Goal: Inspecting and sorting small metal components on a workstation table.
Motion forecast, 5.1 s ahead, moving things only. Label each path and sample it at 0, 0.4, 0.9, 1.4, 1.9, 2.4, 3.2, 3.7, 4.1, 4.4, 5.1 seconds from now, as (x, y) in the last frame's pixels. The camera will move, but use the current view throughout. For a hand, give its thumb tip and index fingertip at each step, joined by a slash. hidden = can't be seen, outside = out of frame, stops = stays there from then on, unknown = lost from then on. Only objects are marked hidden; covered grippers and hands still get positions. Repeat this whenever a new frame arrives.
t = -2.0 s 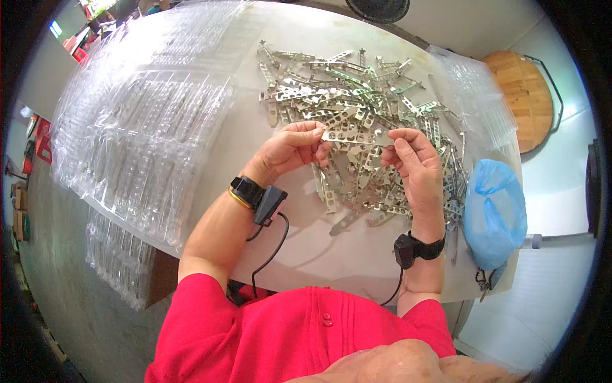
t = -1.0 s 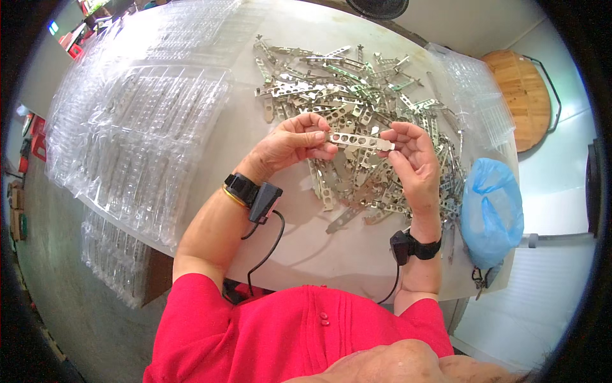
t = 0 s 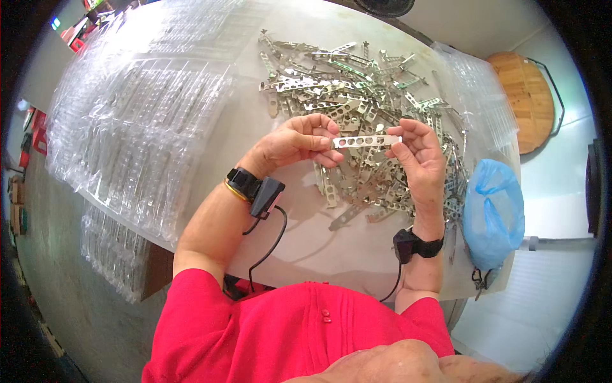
perforated silver metal bracket: (366, 142) (365, 145) (357, 152) (327, 138) hidden hidden hidden (350, 140) (350, 137) (349, 137) (345, 135)
perforated silver metal bracket: hidden hidden hidden hidden hidden (280, 83) (333, 110) (376, 147) stops
left hand: (328, 139)/(337, 130) (326, 150)/(337, 137) (333, 160)/(342, 159) (329, 136)/(329, 136) (286, 89)/(282, 86) (281, 95)/(280, 82) (338, 127)/(330, 132) (352, 158)/(349, 162) (352, 158)/(352, 166) (352, 156)/(351, 164) (353, 147)/(358, 151)
right hand: (397, 143)/(402, 121) (395, 142)/(399, 122) (379, 150)/(383, 129) (382, 147)/(379, 134) (385, 146)/(381, 136) (383, 149)/(377, 142) (397, 139)/(395, 124) (407, 140)/(398, 130) (409, 140)/(395, 132) (414, 137)/(397, 130) (411, 139)/(403, 134)

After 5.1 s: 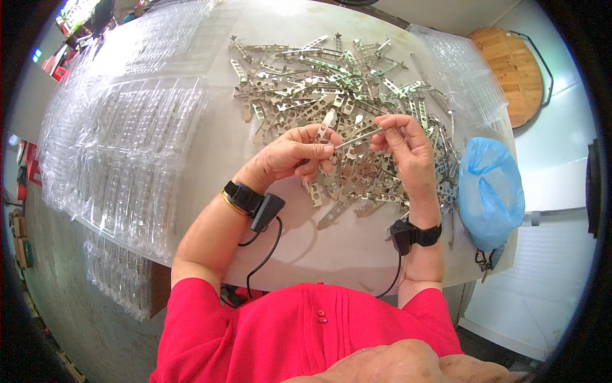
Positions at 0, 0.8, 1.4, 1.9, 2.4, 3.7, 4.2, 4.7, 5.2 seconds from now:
perforated silver metal bracket: (322, 132) (325, 131) (329, 138) (331, 140) stops
perforated silver metal bracket: (359, 139) (362, 137) (365, 144) (365, 138) (350, 153) (345, 144) (339, 146) stops
left hand: (331, 143)/(338, 147) (334, 152)/(335, 148) (336, 160)/(338, 157) (339, 154)/(345, 153) (343, 157)/(342, 160) (326, 126)/(331, 130) (324, 129)/(330, 133) stops
right hand: (390, 128)/(382, 123) (378, 141)/(380, 109) (374, 142)/(370, 132) (369, 142)/(366, 139) (354, 146)/(357, 149) (345, 146)/(347, 135) (340, 148)/(341, 136) (340, 151)/(343, 140) (339, 152)/(343, 141)

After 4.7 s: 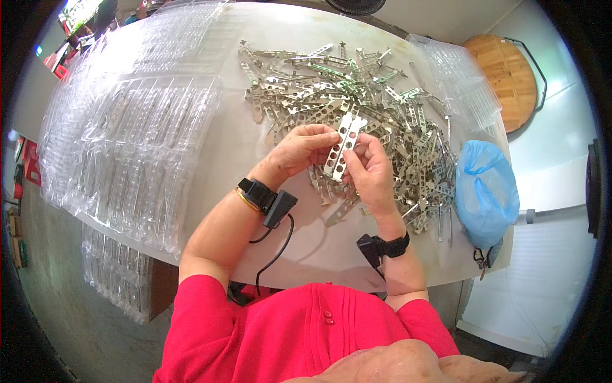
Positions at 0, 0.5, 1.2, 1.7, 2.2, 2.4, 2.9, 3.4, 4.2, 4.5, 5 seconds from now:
perforated silver metal bracket: (338, 144) (338, 146) (338, 146) (338, 146) (337, 145) (341, 147) (344, 152) (346, 152) (340, 151) (341, 154) (341, 157)
left hand: (334, 133)/(339, 139) (334, 135)/(339, 140) (334, 135)/(338, 140) (334, 136)/(339, 140) (333, 135)/(339, 139) (334, 135)/(340, 139) (339, 141)/(345, 145) (342, 143)/(347, 148) (337, 142)/(342, 141) (339, 140)/(344, 143) (342, 140)/(345, 146)
right hand: (347, 151)/(350, 142) (347, 152)/(350, 143) (346, 153)/(350, 142) (346, 154)/(350, 144) (348, 153)/(351, 143) (350, 152)/(352, 143) (351, 151)/(352, 144) (353, 150)/(353, 150) (358, 152)/(362, 154) (355, 155)/(359, 155) (353, 157)/(357, 156)

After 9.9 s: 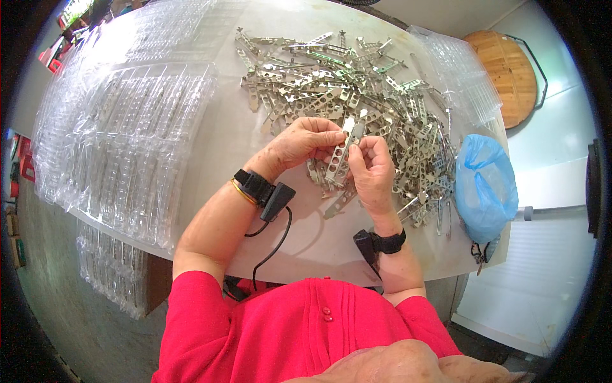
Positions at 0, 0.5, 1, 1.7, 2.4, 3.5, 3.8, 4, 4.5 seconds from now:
perforated silver metal bracket: (339, 148) (338, 148) (329, 134) (332, 144) (337, 152) (338, 161) (340, 166) stops
perforated silver metal bracket: (350, 149) (350, 149) (353, 148) (352, 148) (351, 146) (355, 147) (360, 146) (367, 148) (390, 158)
left hand: (343, 132)/(344, 137) (341, 133)/(341, 137) (333, 118)/(333, 125) (339, 124)/(339, 127) (345, 133)/(346, 137) (356, 141)/(352, 149) (362, 151)/(359, 152) (369, 166)/(368, 152) (370, 166)/(374, 143)
right hand: (352, 148)/(357, 148) (351, 148)/(357, 148) (355, 145)/(360, 147) (356, 144)/(360, 146) (351, 144)/(355, 146) (362, 139)/(363, 138) (371, 141)/(369, 142) (389, 143)/(386, 144) (423, 157)/(416, 157)

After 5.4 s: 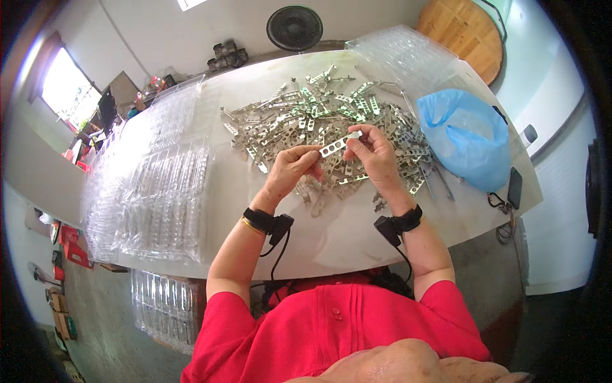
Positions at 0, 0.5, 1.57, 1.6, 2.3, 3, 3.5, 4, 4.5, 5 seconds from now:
perforated silver metal bracket: (315, 169) hidden hidden hidden (298, 161) (296, 165) stops
perforated silver metal bracket: (339, 145) (334, 148) (332, 143) (331, 144) (303, 135) stops
left hand: (314, 152)/(323, 150) (323, 160)/(323, 155) (322, 145)/(331, 155) (321, 146)/(328, 156) (295, 142)/(299, 151) stops
right hand: (351, 140)/(351, 131) (343, 139)/(342, 133) (350, 123)/(342, 127) (349, 124)/(341, 127) (369, 108)/(368, 148) (358, 109)/(372, 147) (361, 116)/(372, 152) (368, 131)/(374, 160) (351, 112)/(365, 149) (347, 104)/(351, 125)

